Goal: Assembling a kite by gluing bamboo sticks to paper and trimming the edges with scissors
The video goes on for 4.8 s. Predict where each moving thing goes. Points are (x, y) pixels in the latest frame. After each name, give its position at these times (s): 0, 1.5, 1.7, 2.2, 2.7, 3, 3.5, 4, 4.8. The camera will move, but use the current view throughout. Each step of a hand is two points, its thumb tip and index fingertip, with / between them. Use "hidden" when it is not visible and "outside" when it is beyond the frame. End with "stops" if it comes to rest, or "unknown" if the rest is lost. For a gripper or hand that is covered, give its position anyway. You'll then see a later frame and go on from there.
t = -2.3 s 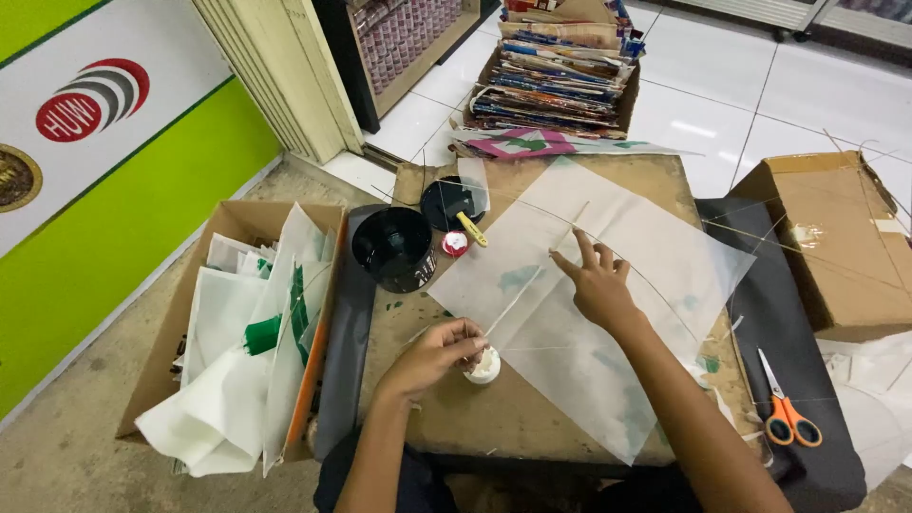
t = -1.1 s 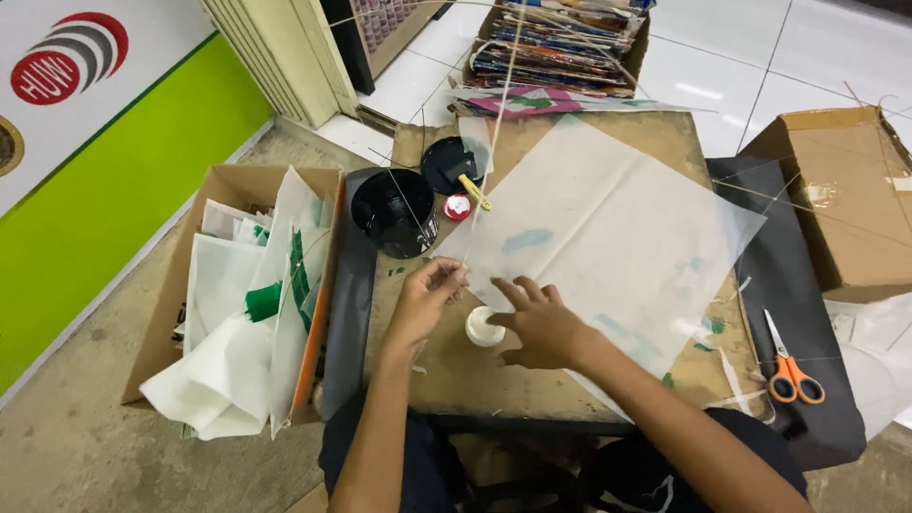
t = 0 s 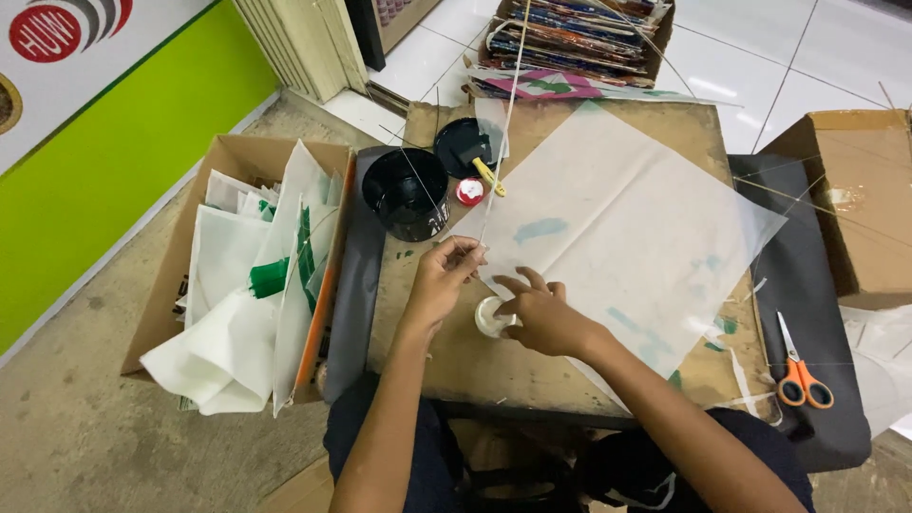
bamboo kite frame with string: (507, 121) (508, 117) (510, 119) (574, 224) (571, 227) (570, 229) (561, 230) (564, 226) (577, 205)
left hand: (483, 251)/(483, 248) (485, 252)/(484, 247) (486, 253)/(485, 248) (491, 282)/(497, 287) (486, 284)/(483, 289) (481, 289)/(480, 294) (481, 282)/(480, 288) (499, 290)/(498, 297) (522, 269)/(525, 267)
right hand: (507, 337)/(498, 320) (507, 347)/(496, 323) (523, 333)/(504, 292) (602, 256)/(583, 209) (593, 261)/(572, 217) (611, 252)/(594, 211) (576, 264)/(555, 226) (577, 259)/(565, 217) (597, 240)/(584, 202)

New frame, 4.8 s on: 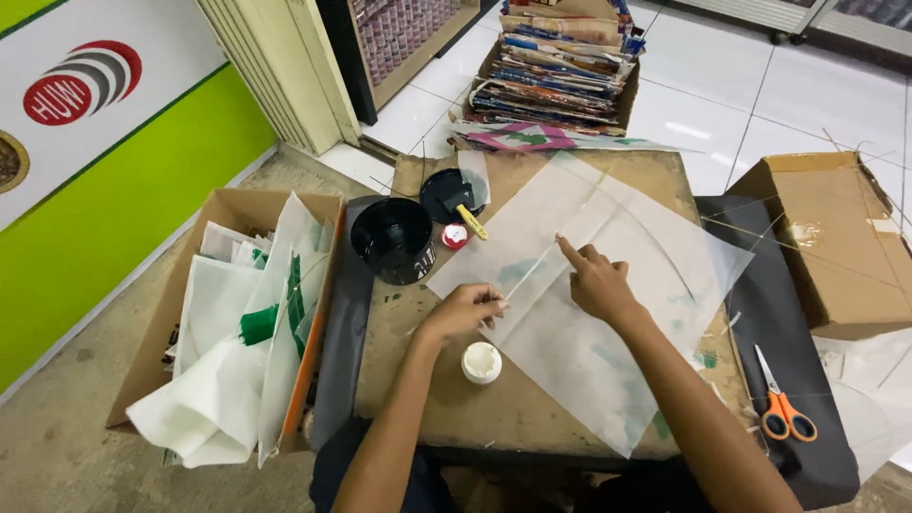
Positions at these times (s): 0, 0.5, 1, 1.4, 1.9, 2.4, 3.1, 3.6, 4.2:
bamboo kite frame with string: (551, 245) (552, 244) (558, 251) (543, 261) (537, 284) (522, 287) (529, 293) (520, 296) (527, 302)
left hand: (502, 307)/(506, 305) (508, 310)/(509, 307) (520, 320)/(514, 325) (514, 277)/(525, 297) (482, 267)/(495, 271) (526, 292)/(529, 298) (525, 310)/(527, 316) (521, 307)/(524, 312) (526, 315)/(529, 321)
right hand: (576, 277)/(561, 241) (574, 272)/(557, 240) (576, 267)/(562, 236) (559, 283)/(543, 252) (551, 290)/(536, 255) (551, 304)/(523, 273) (576, 270)/(552, 236) (555, 282)/(535, 272) (567, 284)/(545, 256)

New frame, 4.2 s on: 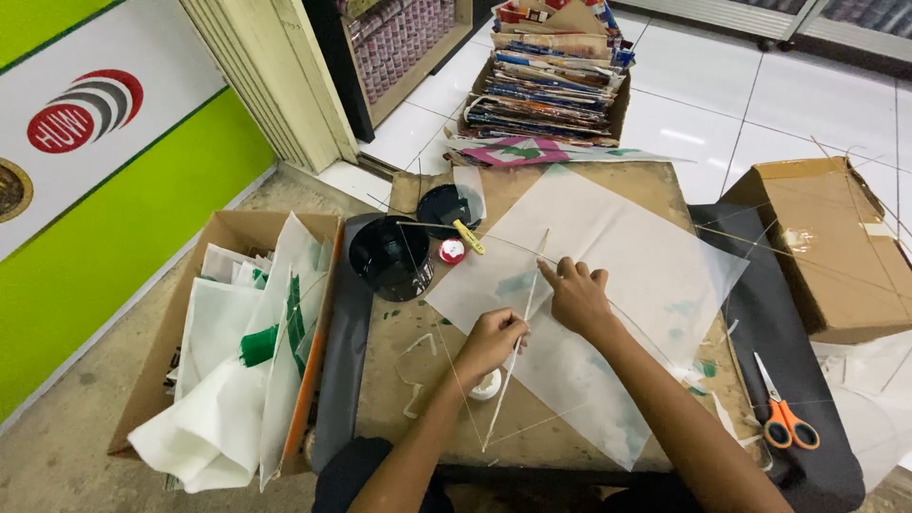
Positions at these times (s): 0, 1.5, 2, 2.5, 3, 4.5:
bamboo kite frame with string: (524, 315) (525, 322) (516, 327) (507, 317) (508, 325) (496, 325)
left hand: (524, 328)/(527, 334) (524, 336)/(527, 342) (518, 335)/(518, 343) (508, 321)/(508, 331) (516, 327)/(516, 337) (506, 323)/(504, 333)
right hand: (565, 295)/(542, 268) (559, 303)/(539, 268) (565, 301)/(542, 268) (573, 276)/(571, 244) (547, 301)/(549, 259) (543, 284)/(548, 270)

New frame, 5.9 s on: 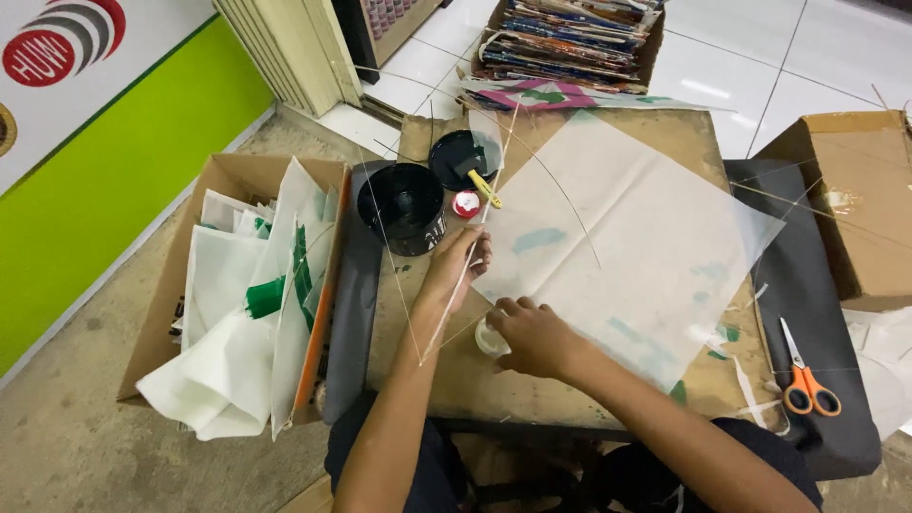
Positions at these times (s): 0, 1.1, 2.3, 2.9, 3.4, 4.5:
bamboo kite frame with string: (479, 232) (452, 231) (455, 228) (460, 231) stops
small white glue jar: (490, 338) (456, 293) (464, 298) stops
left hand: (484, 226)/(485, 235) (453, 221)/(458, 229) (458, 222)/(462, 232) stops
right hand: (497, 368)/(487, 318) (467, 314)/(463, 285) (476, 312)/(466, 272) (511, 318)/(496, 271) (469, 322)/(473, 307) (473, 316)/(482, 308)

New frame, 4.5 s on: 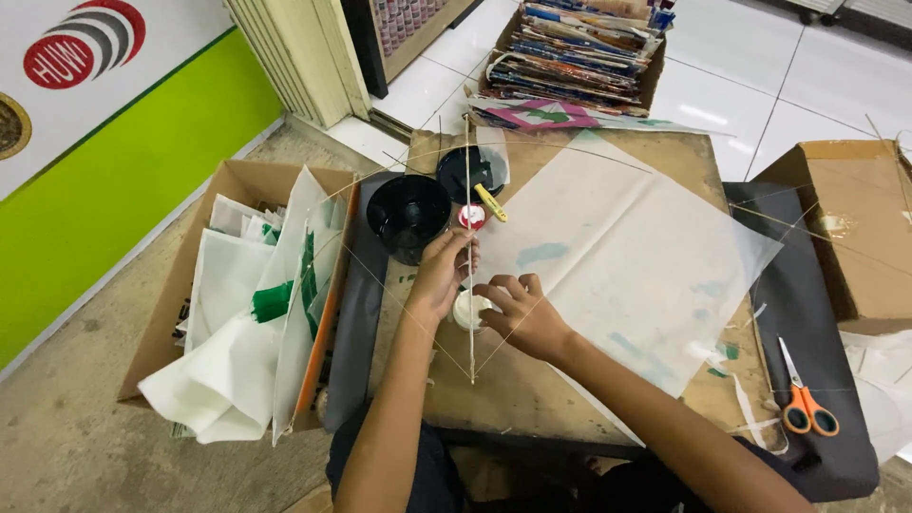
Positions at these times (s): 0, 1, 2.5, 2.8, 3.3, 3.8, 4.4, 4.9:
bamboo kite frame with string: (470, 239) (539, 298) (535, 307) stops
left hand: (473, 233)/(474, 240) (541, 303)/(540, 314) (534, 313)/(537, 321) stops
right hand: (478, 323)/(486, 316) (589, 264)/(601, 219) (583, 262)/(590, 246) (595, 257)/(603, 242) (595, 257)/(596, 247) (632, 228)/(616, 223) (607, 247)/(601, 249) (607, 249)/(595, 239)

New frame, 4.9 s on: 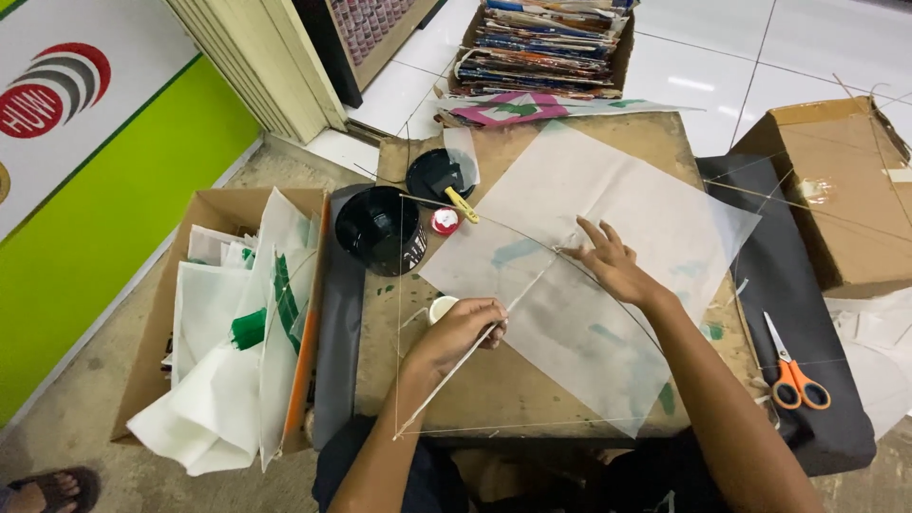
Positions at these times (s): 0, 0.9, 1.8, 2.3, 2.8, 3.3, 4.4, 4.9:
bamboo kite frame with string: (506, 311) (509, 310) (501, 303) (515, 297) (514, 295) (507, 287) (510, 274) (572, 256)
left hand: (505, 315)/(507, 325) (510, 314)/(510, 326) (508, 305)/(508, 313) (517, 302)/(518, 314) (498, 278)/(525, 300) (467, 268)/(531, 272) (510, 263)/(527, 266) (575, 260)/(574, 274)
right hand: (572, 242)/(565, 232) (557, 292)/(543, 281) (545, 288)/(527, 261) (543, 266)/(535, 255) (547, 286)/(526, 271) (511, 338)/(506, 291) (602, 273)/(591, 239) (856, 214)/(828, 167)

